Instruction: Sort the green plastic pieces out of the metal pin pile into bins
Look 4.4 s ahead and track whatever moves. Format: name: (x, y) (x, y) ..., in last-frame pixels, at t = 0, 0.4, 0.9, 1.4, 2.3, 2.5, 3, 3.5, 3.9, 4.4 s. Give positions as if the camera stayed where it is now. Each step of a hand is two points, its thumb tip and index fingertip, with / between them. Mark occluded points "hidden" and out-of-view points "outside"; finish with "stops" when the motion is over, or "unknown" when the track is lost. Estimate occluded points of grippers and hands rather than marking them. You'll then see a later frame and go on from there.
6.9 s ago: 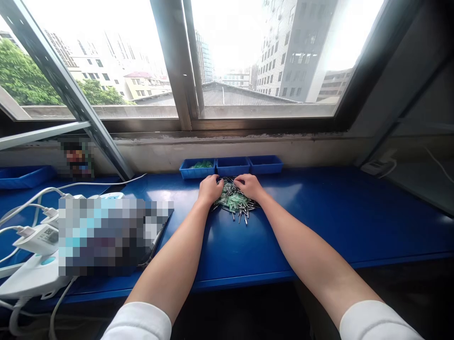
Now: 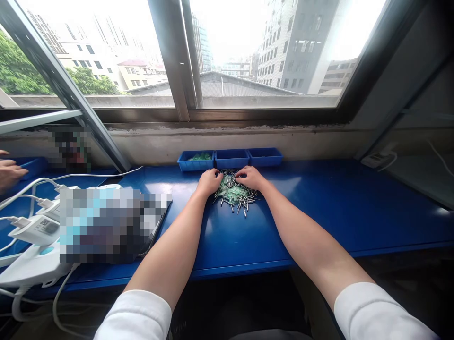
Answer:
metal pin: hidden hidden (233, 173) (230, 169) (261, 149) hidden hidden hidden hidden hidden
left hand: (222, 174)/(220, 173) (222, 174)/(220, 174) (233, 174)/(234, 173) (229, 171)/(231, 174) (215, 171)/(217, 171) (216, 171)/(218, 171) (217, 173)/(218, 172) (219, 174)/(219, 173) stops
right hand: (236, 179)/(235, 178) (237, 175)/(235, 177) (235, 167)/(237, 175) (233, 170)/(231, 171) (250, 164)/(261, 148) (242, 167)/(251, 150) (237, 170)/(242, 156) (246, 169)/(244, 170) (237, 177)/(240, 176) (235, 177)/(242, 179)

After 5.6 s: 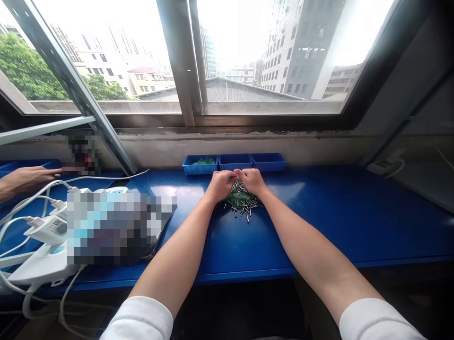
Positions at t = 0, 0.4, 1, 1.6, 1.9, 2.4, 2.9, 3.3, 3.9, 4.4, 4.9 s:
metal pin: (236, 174) (235, 174) (236, 170) (259, 161) (263, 155) hidden hidden hidden hidden hidden hidden
metal pin: hidden hidden hidden hidden hidden hidden hidden (250, 180) (235, 175) (235, 174) (242, 168)
left hand: (237, 178)/(238, 179) (231, 176)/(233, 179) (227, 173)/(227, 169) (218, 175)/(218, 176) (221, 177)/(220, 178) (227, 176)/(224, 177) (228, 177)/(225, 179) (228, 178)/(224, 179) (232, 177)/(233, 174) (231, 176)/(234, 177) (221, 172)/(221, 169)
right hand: (235, 169)/(242, 183) (238, 171)/(237, 175) (247, 165)/(240, 169) (266, 158)/(260, 161) (259, 166)/(263, 158) (254, 172)/(253, 170) (251, 177)/(252, 180) (252, 180)/(252, 181) (238, 176)/(239, 176) (236, 173)/(238, 176) (248, 172)/(246, 171)

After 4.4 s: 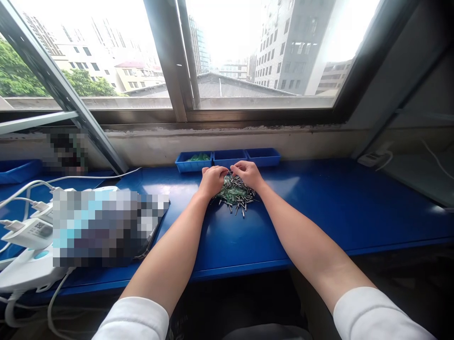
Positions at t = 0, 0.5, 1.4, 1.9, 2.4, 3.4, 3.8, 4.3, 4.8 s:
metal pin: (229, 170) (237, 164) (259, 151) hidden hidden hidden hidden hidden hidden
left hand: (226, 172)/(229, 173) (215, 169)/(215, 165) (218, 175)/(216, 176) (218, 175)/(217, 176) (219, 175)/(218, 176) (220, 175)/(218, 176) (229, 173)/(230, 167) (227, 172)/(231, 170) (225, 171)/(229, 173)
right hand: (230, 168)/(232, 172) (243, 168)/(240, 167) (248, 166)/(256, 153) (244, 169)/(243, 170) (241, 176)/(239, 176) (237, 176)/(238, 181) (234, 171)/(232, 174) (233, 168)/(232, 167) (233, 169)/(232, 172)

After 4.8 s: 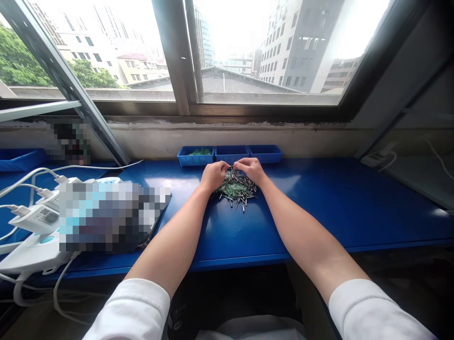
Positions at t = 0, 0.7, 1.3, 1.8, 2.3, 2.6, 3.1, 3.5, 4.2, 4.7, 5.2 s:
metal pin: (231, 166) (262, 146) hidden hidden hidden hidden hidden hidden hidden hidden hidden
metal pin: hidden hidden hidden hidden hidden hidden (229, 173) (232, 163) (230, 164) (239, 156) (261, 149)
left hand: (227, 166)/(230, 168) (214, 165)/(213, 161) (220, 166)/(216, 164) (228, 173)/(223, 167) (228, 173)/(223, 168) (227, 172)/(220, 163) (226, 172)/(220, 163) (231, 167)/(232, 161) (226, 164)/(228, 168) (222, 162)/(223, 164) (217, 169)/(216, 169)
right hand: (234, 164)/(234, 167) (252, 164)/(260, 150) (253, 162)/(256, 151) (229, 175)/(231, 172) (230, 175)/(232, 175) (230, 175)/(232, 173) (229, 176)/(231, 172) (233, 164)/(232, 162) (234, 166)/(234, 164) (243, 160)/(242, 156) (253, 162)/(259, 150)

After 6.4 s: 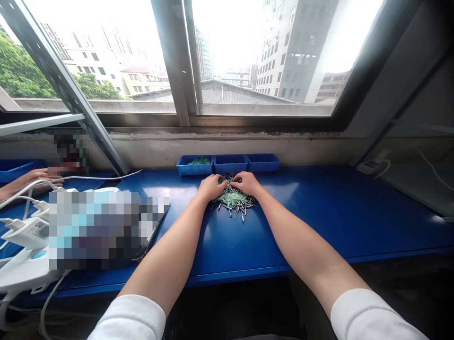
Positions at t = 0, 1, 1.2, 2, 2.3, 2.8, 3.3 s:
metal pin: hidden (235, 175) (231, 173) (247, 159) (255, 157) hidden hidden
left hand: (227, 181)/(222, 177) (234, 180)/(234, 178) (230, 176)/(231, 177) (219, 171)/(218, 173) (218, 176)/(216, 179) (223, 177)/(219, 179) (227, 182)/(223, 179)
right hand: (230, 184)/(233, 183) (233, 169)/(238, 173) (232, 169)/(238, 176) (246, 167)/(247, 162) (249, 170)/(253, 160) (246, 171)/(245, 165) (231, 184)/(230, 182)

